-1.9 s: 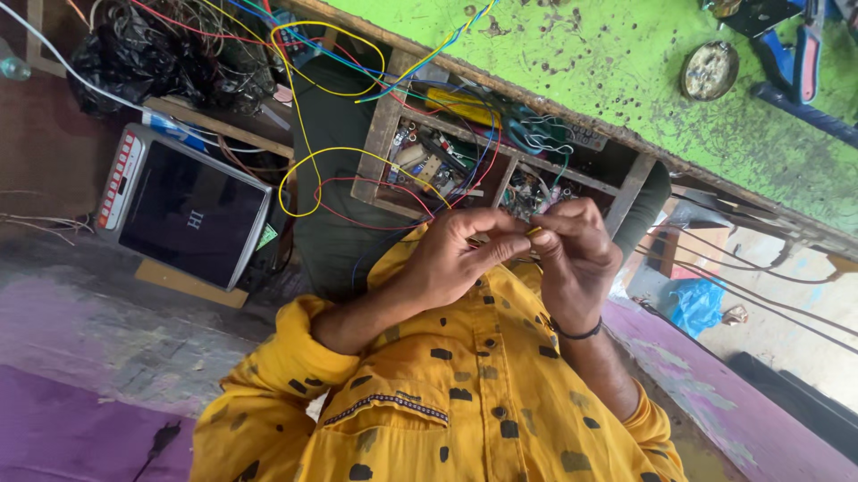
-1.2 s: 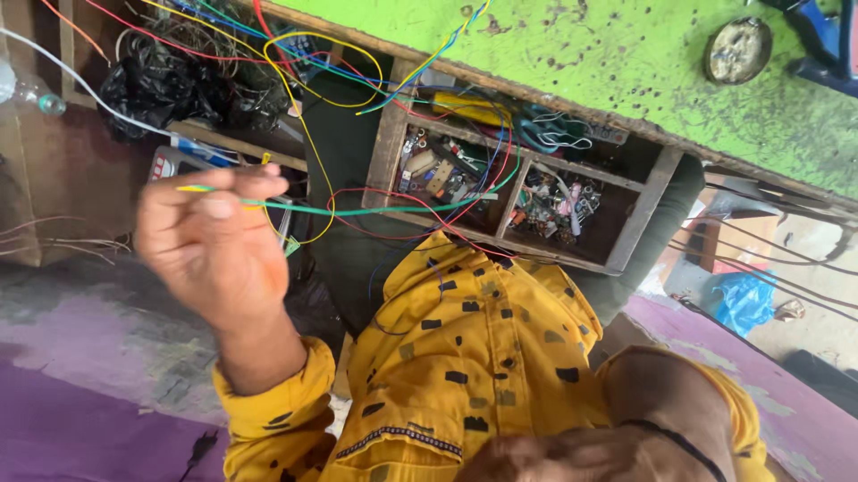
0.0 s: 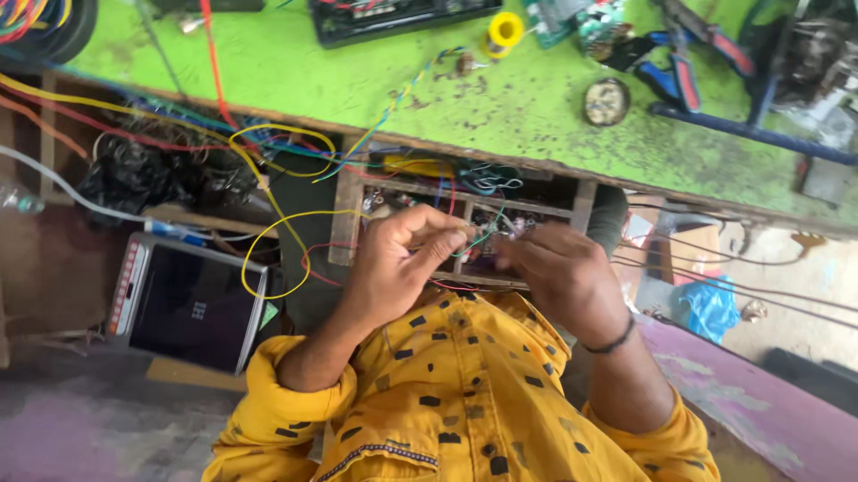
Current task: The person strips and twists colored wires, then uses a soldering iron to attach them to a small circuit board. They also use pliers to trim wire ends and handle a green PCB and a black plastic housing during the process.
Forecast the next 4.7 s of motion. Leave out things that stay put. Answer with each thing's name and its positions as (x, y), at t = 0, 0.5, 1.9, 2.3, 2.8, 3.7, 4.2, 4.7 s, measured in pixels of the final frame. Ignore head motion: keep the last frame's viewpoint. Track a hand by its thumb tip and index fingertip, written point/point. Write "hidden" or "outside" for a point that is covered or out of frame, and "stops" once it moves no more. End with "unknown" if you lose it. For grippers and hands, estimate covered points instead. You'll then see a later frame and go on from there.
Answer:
bunch of thin yellow, green and blue wires: (463, 241) (517, 239) (534, 207) (532, 230) (525, 230) (500, 211) (483, 215) (490, 224)
wire stripper with red and black handles: (690, 47) (690, 47) (602, 244) (532, 249) (524, 253) (549, 214) (504, 249) (502, 246)
left hand: (470, 236)/(470, 233) (519, 247)/(518, 249) (528, 210)/(527, 201) (536, 230)/(532, 223) (532, 239)/(531, 227) (506, 214)/(501, 209) (489, 216)/(489, 210) (502, 230)/(502, 221)
right hand: (536, 270)/(517, 253) (545, 245)/(537, 213) (624, 241)/(632, 228) (553, 263)/(573, 216) (544, 270)/(555, 235) (564, 232)/(570, 209) (525, 269)/(539, 228) (523, 265)/(539, 222)

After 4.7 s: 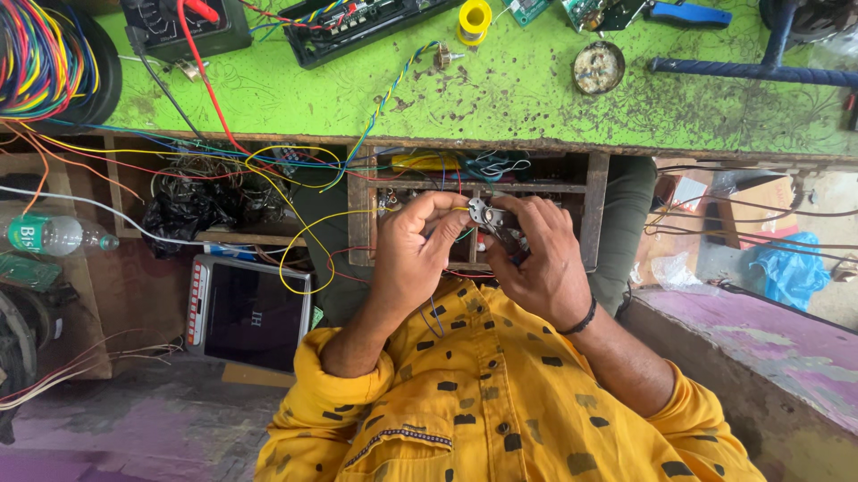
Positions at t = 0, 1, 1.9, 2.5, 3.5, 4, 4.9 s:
bunch of thin yellow, green and blue wires: (456, 210) (432, 202) (448, 207) (446, 206) (445, 194) (469, 174) (484, 189)
wire stripper with red and black handles: (503, 230) (498, 224) (494, 236) (495, 236) outside stops
small round metal flux tin: (598, 68) (598, 68) (598, 68) (598, 68) (598, 68) (598, 68) (507, 198)
left hand: (466, 214)/(468, 206) (441, 206)/(446, 193) (456, 212)/(461, 216) (459, 208)/(461, 216) (447, 200)/(458, 187) (474, 181)/(477, 179) (492, 198)/(479, 222)
right hand: (492, 243)/(497, 203) (500, 243)/(495, 206) (493, 248)/(498, 238) (491, 255)/(491, 246) (694, 21)/outside (604, 74)/(664, 33) (516, 217)/(540, 161)

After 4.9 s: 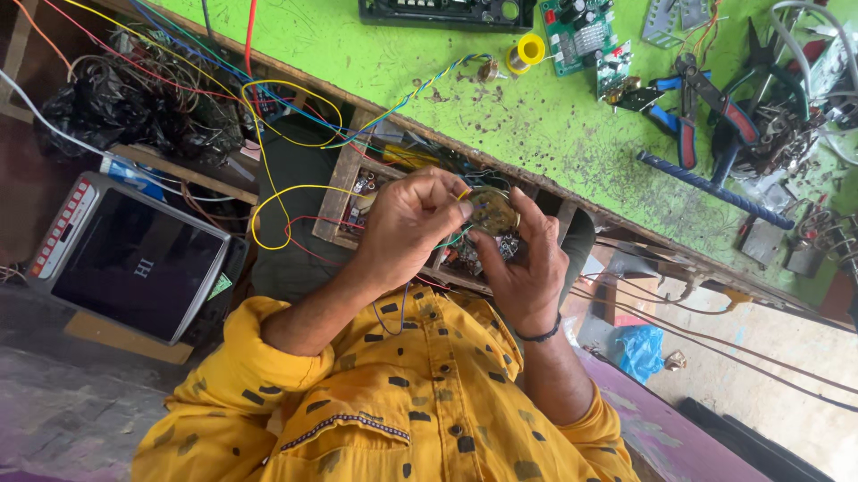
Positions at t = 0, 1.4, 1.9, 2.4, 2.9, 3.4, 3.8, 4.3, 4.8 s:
bunch of thin yellow, green and blue wires: (460, 198) (453, 197) (453, 196) (455, 196) (464, 207) (469, 215) (471, 217) (418, 155) (415, 125)
small round metal flux tin: (491, 212) (492, 220) (489, 222) (489, 223) (504, 210) (497, 220) (509, 209) (574, 124) (587, 132)
small potentiometer with twisted wires: (488, 68) (488, 68) (488, 68) (488, 68) (488, 68) (488, 68) (488, 68) (488, 68) (497, 107)
left hand: (465, 209)/(445, 228) (456, 207)/(447, 219) (456, 206)/(446, 219) (460, 206)/(450, 219) (466, 220)/(444, 237) (471, 228)/(451, 244) (474, 228)/(450, 244) (423, 167)/(424, 163) (430, 132)/(422, 136)
right hand: (476, 234)/(518, 190) (473, 243)/(523, 201) (471, 245)/(519, 203) (470, 246)/(514, 204) (486, 234)/(531, 193) (484, 238)/(520, 200) (501, 224)/(537, 189) (546, 99)/(558, 74) (464, 107)/(488, 88)

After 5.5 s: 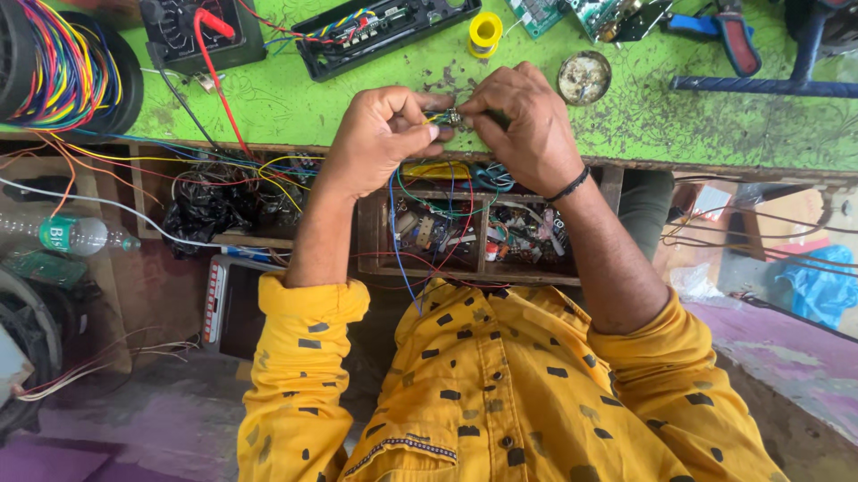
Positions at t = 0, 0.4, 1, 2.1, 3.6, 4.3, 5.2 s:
bunch of thin yellow, green and blue wires: (424, 123) (424, 124) (433, 127) (431, 122) (430, 126) (436, 151) (427, 143)
small potentiometer with twisted wires: (449, 118) (447, 119) (450, 113) (449, 111) (446, 117) (459, 137) (454, 136)
left hand: (445, 120)/(425, 130) (442, 118)/(419, 129) (452, 124)/(419, 141) (453, 121)/(432, 135) (443, 134)/(427, 133) (449, 155)/(429, 161) (443, 142)/(421, 149)
right hand: (475, 118)/(469, 111) (479, 119)/(469, 115) (485, 104)/(480, 98) (483, 106)/(478, 94) unknown

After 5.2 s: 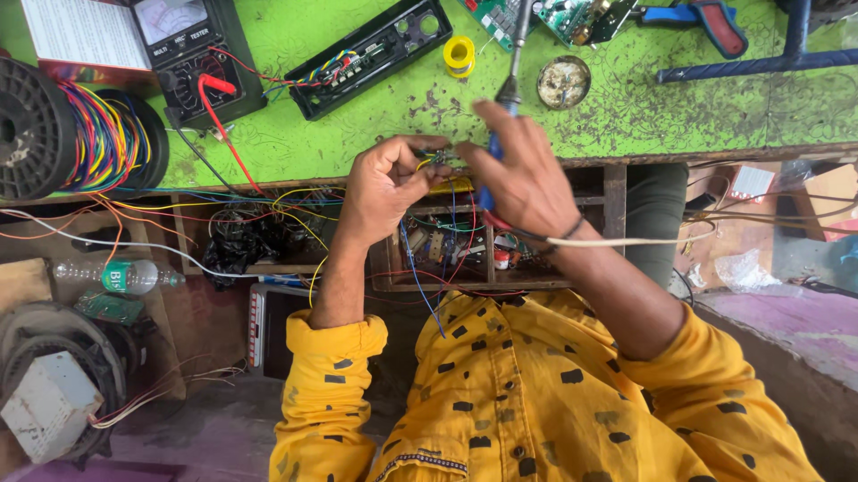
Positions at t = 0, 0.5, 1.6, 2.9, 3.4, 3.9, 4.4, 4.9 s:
bunch of thin yellow, green and blue wires: (421, 166) (424, 177) (421, 177) (414, 161) (400, 166) (402, 174) stops
small potentiometer with twisted wires: (441, 158) (440, 166) (440, 166) (433, 161) (423, 165) (428, 170) stops
blue-handled soldering iron: (507, 110) (589, 219) (574, 220) (495, 125) (491, 130) (587, 211) (556, 216) (548, 215)
left hand: (437, 162)/(415, 172) (433, 182)/(412, 186) (430, 182)/(413, 187) (432, 151)/(418, 157) (422, 157)/(410, 159) (421, 169)/(409, 171) stops
right hand: (471, 167)/(466, 149) (615, 240)/(622, 217) (596, 241)/(603, 222) (440, 182)/(440, 153) (437, 187)/(435, 161) (601, 234)/(611, 206) (568, 239)/(574, 215) (561, 236)/(565, 214)

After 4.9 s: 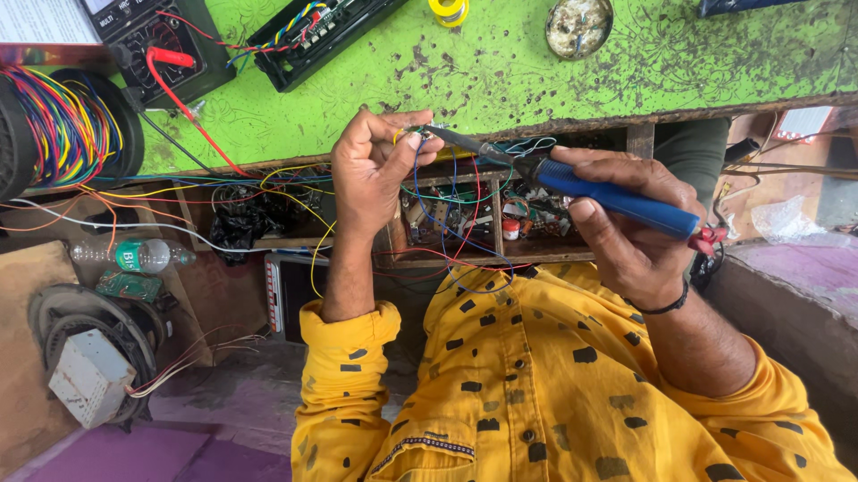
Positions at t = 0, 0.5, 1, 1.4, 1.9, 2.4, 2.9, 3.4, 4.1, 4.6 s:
blue-handled soldering iron: (560, 177) (560, 177) (561, 176) (594, 160) (677, 53) (607, 63) (643, 73) (642, 66) (584, 177) (564, 182)
right hand: (574, 201)/(579, 175) (577, 199)/(582, 173) (578, 199)/(583, 173) (621, 191)/(633, 160) (726, 45)/(729, 36) (651, 38)/(651, 32) (699, 55)/(698, 47) (695, 59)/(695, 47) (610, 187)/(621, 161) (581, 196)/(591, 174)

